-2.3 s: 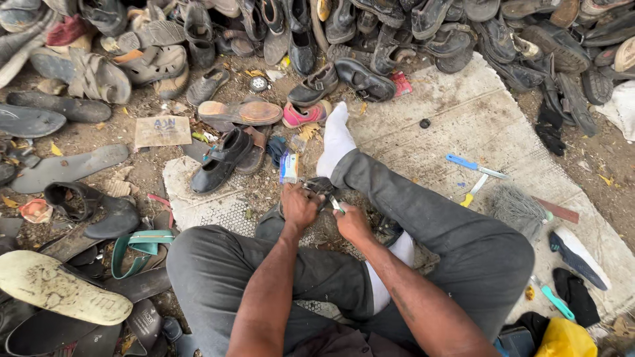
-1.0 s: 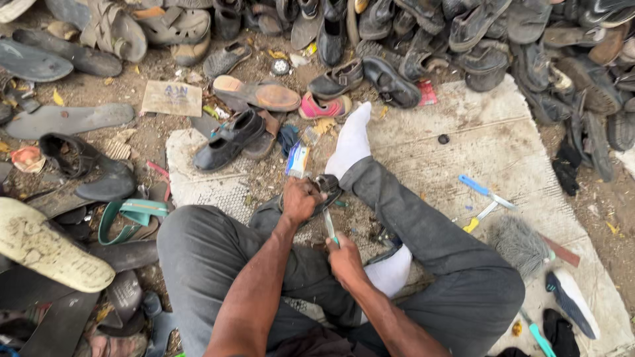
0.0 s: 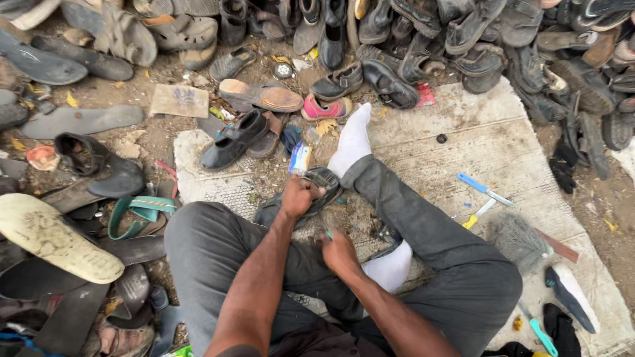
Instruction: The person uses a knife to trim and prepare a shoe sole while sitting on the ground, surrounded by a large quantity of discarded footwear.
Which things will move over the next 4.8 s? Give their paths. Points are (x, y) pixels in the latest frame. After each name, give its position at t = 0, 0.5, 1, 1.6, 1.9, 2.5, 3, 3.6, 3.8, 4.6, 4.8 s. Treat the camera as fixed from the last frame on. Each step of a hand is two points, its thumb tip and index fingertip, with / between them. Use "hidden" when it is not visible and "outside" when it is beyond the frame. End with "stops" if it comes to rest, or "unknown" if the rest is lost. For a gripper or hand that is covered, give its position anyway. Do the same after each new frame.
knife with teal handle: (326, 230) (326, 230) (325, 242) (343, 233) (349, 227) (340, 242) (340, 253) (345, 252) (337, 274) (329, 262) (330, 249)
worn grey shoe: (303, 195) (303, 197) (307, 201) (324, 192) (321, 193) (321, 194) (322, 199) (324, 196) (321, 199) stops
left hand: (325, 192)/(318, 194) (320, 190)/(314, 194) (325, 193)/(315, 199) (348, 204)/(324, 185) (339, 198)/(318, 186) (342, 193)/(318, 191) (344, 185)/(319, 188) (342, 175)/(320, 183) (337, 168)/(320, 181) (304, 165)/(318, 167) (304, 169)/(315, 174)
right hand: (324, 235)/(326, 236) (327, 244)/(324, 240) (325, 254)/(327, 254) (343, 235)/(340, 236) (346, 234)/(350, 235) (339, 248)/(341, 245) (339, 256)/(343, 256) (340, 255)/(342, 266) (331, 276)/(334, 286) (320, 272)/(321, 277) (322, 247)/(319, 252)

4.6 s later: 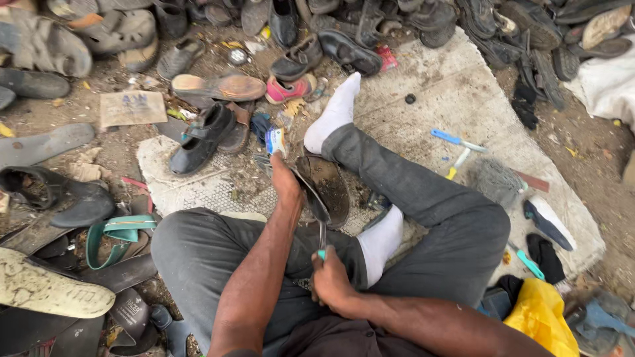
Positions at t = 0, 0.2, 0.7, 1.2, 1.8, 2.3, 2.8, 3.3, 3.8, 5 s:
knife with teal handle: (321, 245) (320, 232) (331, 241) (322, 242) (321, 246) (321, 250) (319, 246) (349, 212) (300, 159) (307, 184)
worn grey shoe: (306, 188) (303, 188) (284, 189) (299, 196) (312, 194) (310, 190) (310, 190) (294, 192) (276, 188) (277, 189)
dark brown insole: hidden hidden hidden hidden hidden (230, 135) (16, 174) stops
left hand: (278, 154)/(293, 153) (278, 158)/(291, 160) (269, 167)/(266, 176) (305, 155)/(300, 156) (300, 151)/(290, 157) (178, 169)/(176, 177) (372, 229)/(374, 216) (298, 163)/(290, 167) (287, 172)/(284, 173) (290, 172)/(287, 175)
right hand: (314, 256)/(316, 261) (311, 232)/(309, 237) (326, 245)/(327, 226) (325, 258)/(319, 237) (322, 258)/(317, 235) (319, 261)/(313, 238) (323, 263)/(317, 243) (355, 226)/(351, 204) (314, 171)/(307, 160) (316, 189)/(306, 177)

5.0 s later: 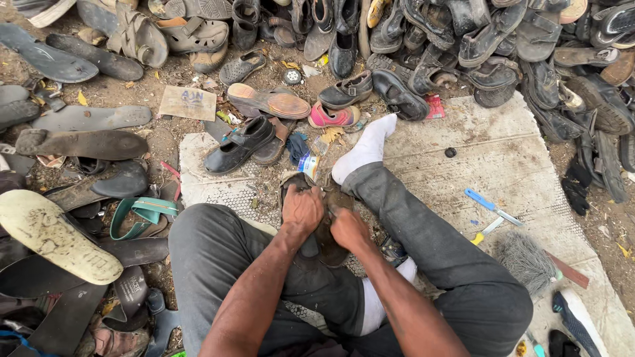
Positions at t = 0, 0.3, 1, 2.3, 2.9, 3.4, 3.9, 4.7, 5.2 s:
knife with teal handle: (330, 213) (335, 228) (332, 247) (376, 257) (374, 239) (379, 238) (384, 238) outside (377, 250)
worn grey shoe: (301, 211) (300, 215) (293, 212) (54, 176) hidden hidden hidden hidden hidden
dirty brown shoe sole: (332, 233) (332, 233) (332, 233) (332, 233) (344, 212) (48, 178) (305, 186) outside hidden
black strap shoe: (239, 146) (239, 146) (239, 146) (239, 146) (239, 146) (239, 146) (239, 146) (254, 140) (319, 173)
left hand: (316, 197)/(314, 199) (317, 197)/(313, 201) (311, 199)/(305, 203) (72, 185)/(71, 186) (335, 216)/(326, 224) (160, 221)/(144, 209) (280, 198)/(287, 198) (287, 141)/(271, 127) (312, 204)/(309, 202)
right hand: (338, 220)/(331, 205) (344, 238)/(337, 221) (341, 262)/(334, 239) (366, 274)/(371, 278) (350, 248)/(358, 248) (361, 243)/(357, 246) (366, 243)/(358, 243) (536, 161)/(538, 160) (368, 246)/(359, 257)

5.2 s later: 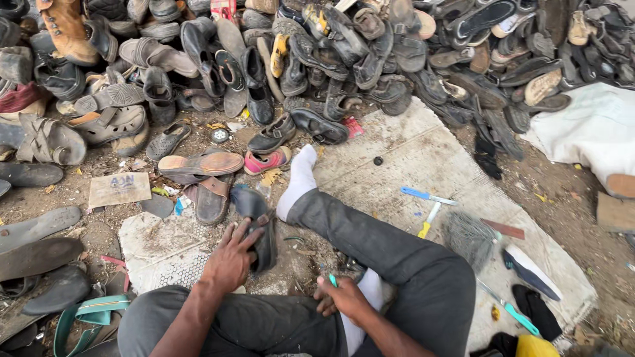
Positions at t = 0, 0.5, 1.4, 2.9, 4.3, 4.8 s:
knife with teal handle: (332, 279) (329, 266) (319, 277) (289, 260) (284, 274) (275, 293)
black strap shoe: (254, 226) (270, 233) (275, 250) (265, 248) (268, 242) (271, 249)
left hand: (253, 258)/(251, 257) (271, 252)/(255, 246) (256, 219)/(244, 228) (274, 255)/(273, 255) (273, 248)/(271, 248) (274, 247)/(271, 246)
right hand: (322, 278)/(319, 293) (323, 283)/(320, 278) (323, 285)/(318, 281) (301, 269)/(291, 251) (293, 290)/(289, 278) (282, 303)/(279, 289)

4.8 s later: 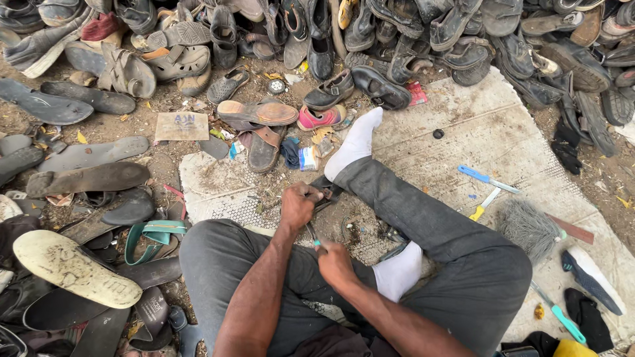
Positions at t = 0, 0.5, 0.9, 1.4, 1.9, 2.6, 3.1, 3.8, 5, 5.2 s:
knife with teal handle: (315, 238) (319, 251) (337, 255) (370, 230) (373, 262) (359, 232) (351, 219) (360, 221) (346, 219) (345, 237)
black strap shoe: (317, 195) (326, 203) (335, 202) (357, 196) (364, 198) (361, 197) (374, 191) (348, 188) (333, 188) (331, 196)
left hand: (321, 195)/(317, 194) (325, 191)/(322, 194) (333, 229)/(329, 221) (378, 216)/(370, 210) (371, 200)/(368, 201) (369, 195)/(368, 192) (368, 193)/(372, 187) (352, 208)/(346, 208) (336, 194)/(333, 194) (334, 192)/(333, 195)
right hand: (319, 248)/(318, 234) (321, 267)/(320, 251) (336, 259)/(333, 256) (374, 240)/(370, 237) (373, 273)/(374, 280) (353, 241)/(347, 248) (342, 224)/(340, 222) (358, 224)/(357, 231) (345, 225)/(347, 232) (344, 243)/(346, 249)

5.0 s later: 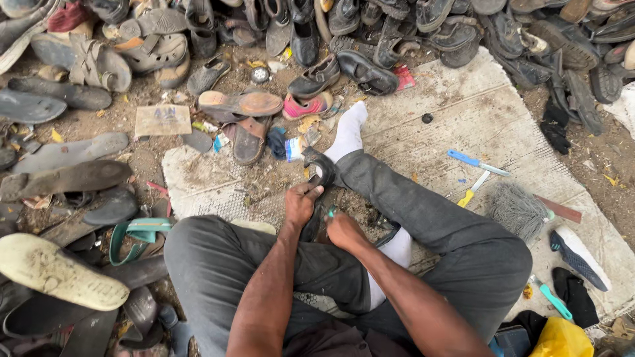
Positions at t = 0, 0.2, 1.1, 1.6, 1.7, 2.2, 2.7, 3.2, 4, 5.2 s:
knife with teal handle: (331, 213) (331, 232) (337, 212) (343, 245) (339, 237) (328, 240) (346, 238) (314, 205) (337, 256) (337, 208)
black strap shoe: (316, 183) (315, 191) (317, 184) (316, 188) (317, 188) (316, 192) (284, 191) (284, 188) (251, 223) (302, 188)
left hand: (320, 189)/(318, 189) (318, 187)/(317, 190) (327, 206)/(322, 206) (329, 206)/(320, 199) (330, 207)/(327, 206) (316, 203)/(314, 206) (309, 208)/(304, 201) (303, 209)/(292, 218) (281, 237)/(274, 239) (321, 214)/(298, 202)
right hand: (331, 220)/(333, 226) (330, 238)/(333, 244) (341, 218)/(347, 223) (345, 254)/(345, 254) (338, 243)/(340, 255) (322, 244)/(319, 249) (346, 255)/(346, 251) (322, 214)/(316, 206) (348, 261)/(341, 255) (346, 224)/(344, 211)

